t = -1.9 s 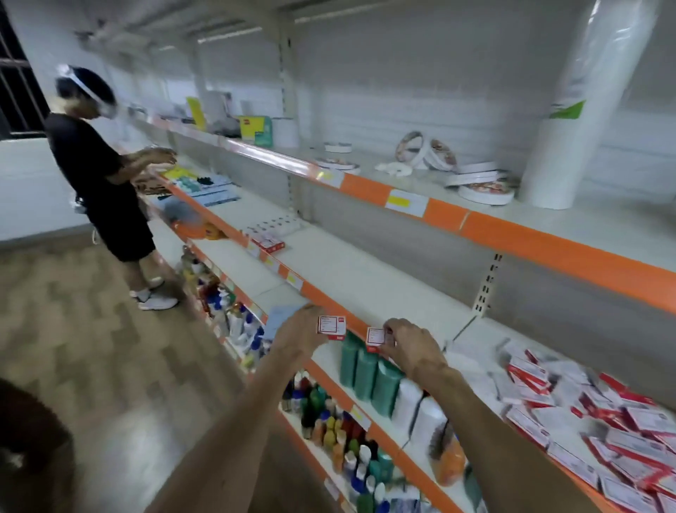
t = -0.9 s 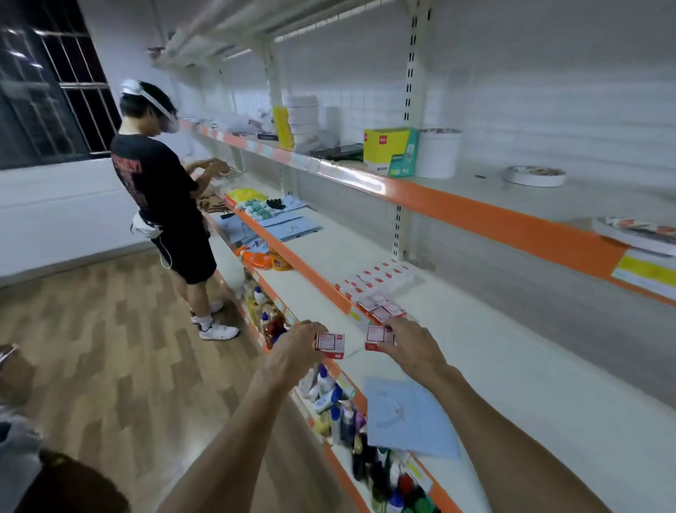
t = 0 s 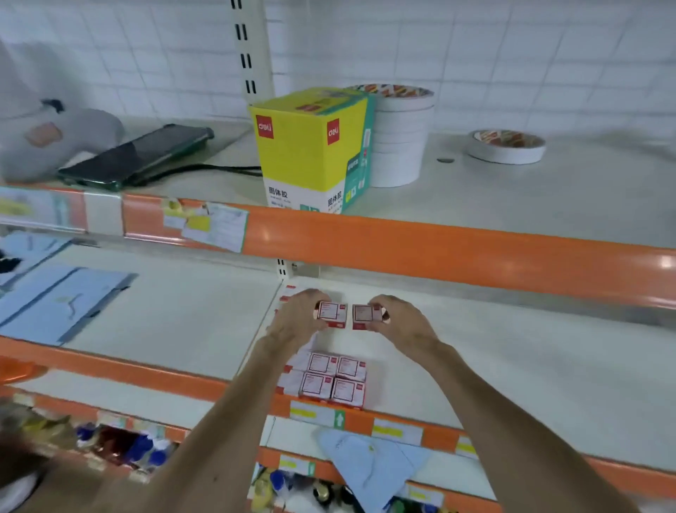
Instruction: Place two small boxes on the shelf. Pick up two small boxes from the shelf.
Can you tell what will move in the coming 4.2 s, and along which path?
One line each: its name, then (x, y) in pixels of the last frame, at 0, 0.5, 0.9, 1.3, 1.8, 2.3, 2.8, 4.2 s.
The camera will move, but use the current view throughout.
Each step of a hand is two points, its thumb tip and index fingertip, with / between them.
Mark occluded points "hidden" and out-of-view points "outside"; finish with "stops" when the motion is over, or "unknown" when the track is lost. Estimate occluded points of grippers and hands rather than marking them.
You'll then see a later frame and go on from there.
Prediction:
small red and white box: (332, 313) (331, 327) (327, 343) (328, 345) hidden hidden hidden hidden
small red and white box: (365, 315) (358, 329) (355, 346) (355, 350) (356, 351) hidden hidden hidden
left hand: (326, 323)/(328, 298) (329, 336)/(331, 311) (331, 343)/(332, 328) (328, 343)/(330, 332) (364, 325)/(372, 312) outside outside outside
right hand: (367, 324)/(369, 310) (356, 335)/(365, 321) (360, 346)/(363, 336) (366, 344)/(358, 342) (408, 345)/(415, 325) outside unknown

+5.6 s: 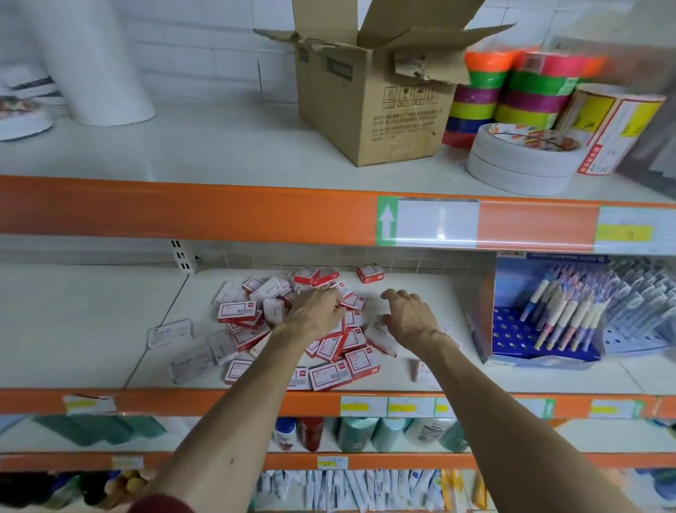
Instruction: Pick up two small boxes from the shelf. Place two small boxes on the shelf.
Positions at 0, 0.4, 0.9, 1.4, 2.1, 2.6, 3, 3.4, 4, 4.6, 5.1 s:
small red and white box: hidden hidden hidden hidden (344, 292) (291, 314) (41, 384) outside outside outside outside
small red and white box: hidden hidden (359, 300) (356, 299) (375, 290) (340, 295) (147, 341) outside outside outside outside
left hand: (343, 309)/(342, 298) (350, 319)/(345, 310) (343, 328)/(345, 311) (337, 327)/(337, 311) (335, 308)/(338, 282) (296, 329)/(286, 307) (53, 401)/(50, 373) outside outside outside outside
right hand: (382, 314)/(385, 293) (381, 309)/(380, 290) (360, 303)/(360, 297) (359, 304)/(358, 299) (382, 298)/(381, 283) (359, 310)/(345, 285) (172, 347)/(154, 327) outside outside outside outside

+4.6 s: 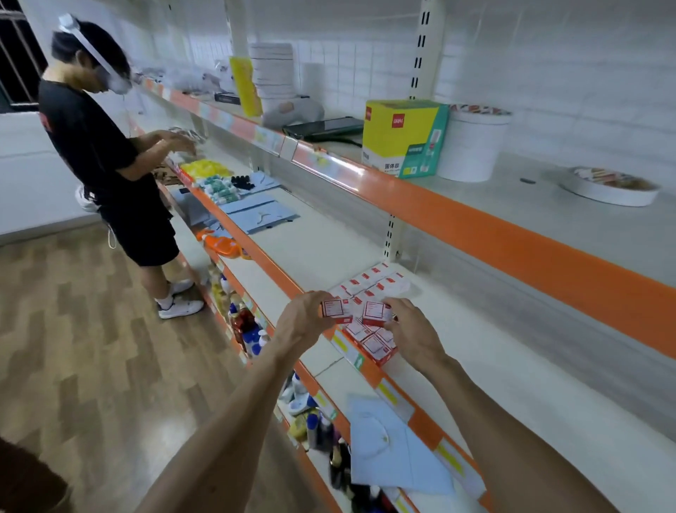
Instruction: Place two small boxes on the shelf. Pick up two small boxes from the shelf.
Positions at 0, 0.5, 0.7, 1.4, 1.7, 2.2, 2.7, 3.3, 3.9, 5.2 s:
small red and white box: (336, 310) (318, 259) (344, 257) (398, 285) (396, 296) (394, 300) (390, 298) hidden hidden hidden
small red and white box: (375, 313) (348, 271) (375, 273) (426, 312) (418, 315) (415, 319) hidden hidden hidden hidden
left hand: (334, 318)/(332, 299) (318, 267)/(322, 258) (343, 267)/(350, 257) (396, 293)/(407, 281) (393, 305)/(406, 292) (392, 298)/(404, 296) (441, 324)/(455, 320) outside unknown
right hand: (390, 322)/(382, 298) (357, 277)/(356, 259) (382, 281)/(384, 263) (433, 323)/(438, 305) (418, 318)/(423, 311) (424, 323)/(420, 317) (479, 362)/(503, 358) unknown

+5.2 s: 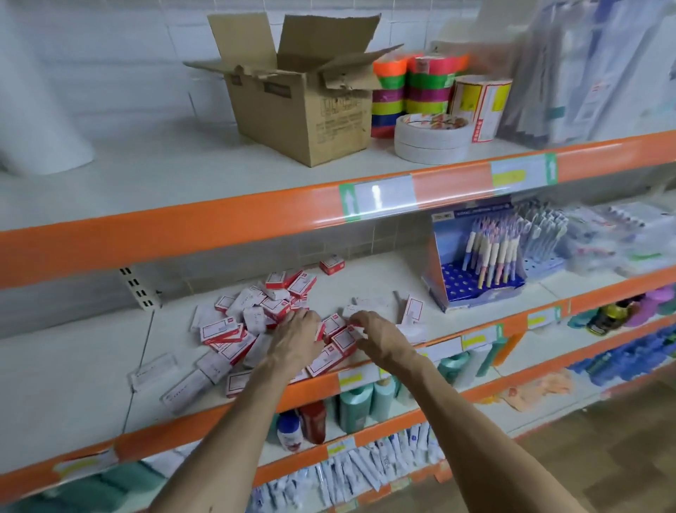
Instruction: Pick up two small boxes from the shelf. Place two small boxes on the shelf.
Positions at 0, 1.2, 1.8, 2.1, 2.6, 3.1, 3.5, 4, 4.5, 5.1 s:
small red and white box: hidden (334, 271) (181, 356) outside outside outside outside outside outside outside
small red and white box: (345, 340) (371, 276) (233, 334) (29, 414) outside outside outside outside outside outside
left hand: (323, 338)/(319, 314) (334, 285)/(334, 261) (180, 370)/(176, 345) outside outside outside outside outside outside outside
right hand: (363, 336)/(352, 316) (373, 281)/(374, 269) (246, 336)/(239, 321) (47, 415)/(35, 391) outside outside outside outside outside outside

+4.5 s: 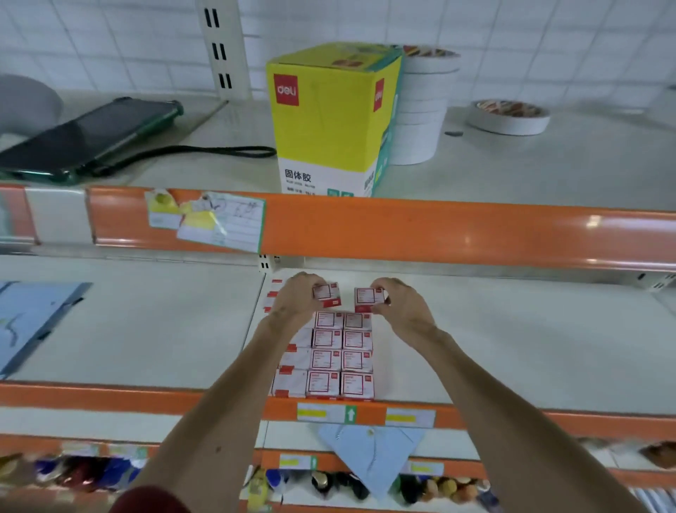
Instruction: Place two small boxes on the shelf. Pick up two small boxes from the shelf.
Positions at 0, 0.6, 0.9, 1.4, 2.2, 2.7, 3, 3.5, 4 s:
small red and white box: (369, 297) (357, 300) (357, 304) (357, 304) hidden hidden hidden hidden hidden
left hand: (321, 303)/(323, 281) (324, 304)/(335, 287) (315, 297)/(336, 293) (316, 310)/(334, 281) outside outside outside outside outside
right hand: (374, 305)/(373, 292) (361, 301)/(361, 292) (370, 303)/(361, 297) (368, 313)/(371, 288) outside outside outside outside outside

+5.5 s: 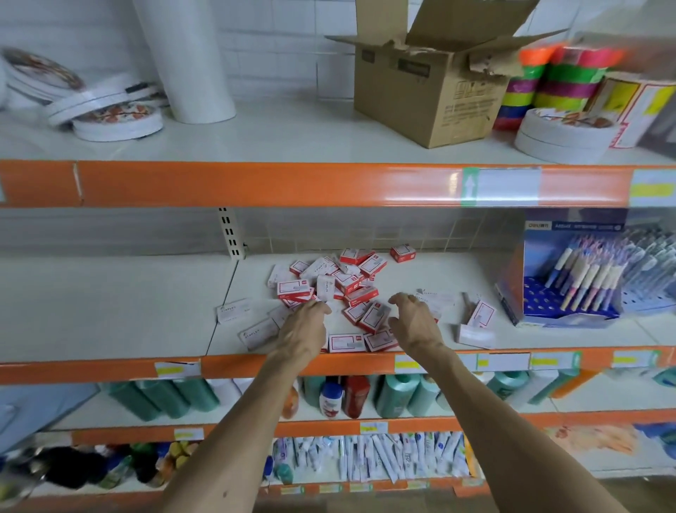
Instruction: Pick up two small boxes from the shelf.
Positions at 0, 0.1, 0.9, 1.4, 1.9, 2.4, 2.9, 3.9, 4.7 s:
small white box with red print: hidden hidden (423, 303) (423, 303) (423, 303) (423, 303) (424, 305) (409, 302) (405, 305)
left hand: (314, 320)/(328, 300) (313, 318)/(328, 299) (340, 298)/(347, 281) (355, 307)/(361, 291) (392, 307)/(398, 293) (399, 298)/(404, 283) (409, 309)/(416, 287) (402, 307)/(401, 290) (397, 311)/(396, 295)
right hand: (396, 314)/(395, 298) (397, 308)/(397, 293) (443, 298)/(436, 280) (465, 309)/(463, 293) (515, 319)/(516, 306) (505, 312)/(508, 301) (495, 314)/(492, 304) (499, 316)/(492, 304) (462, 328)/(492, 316)

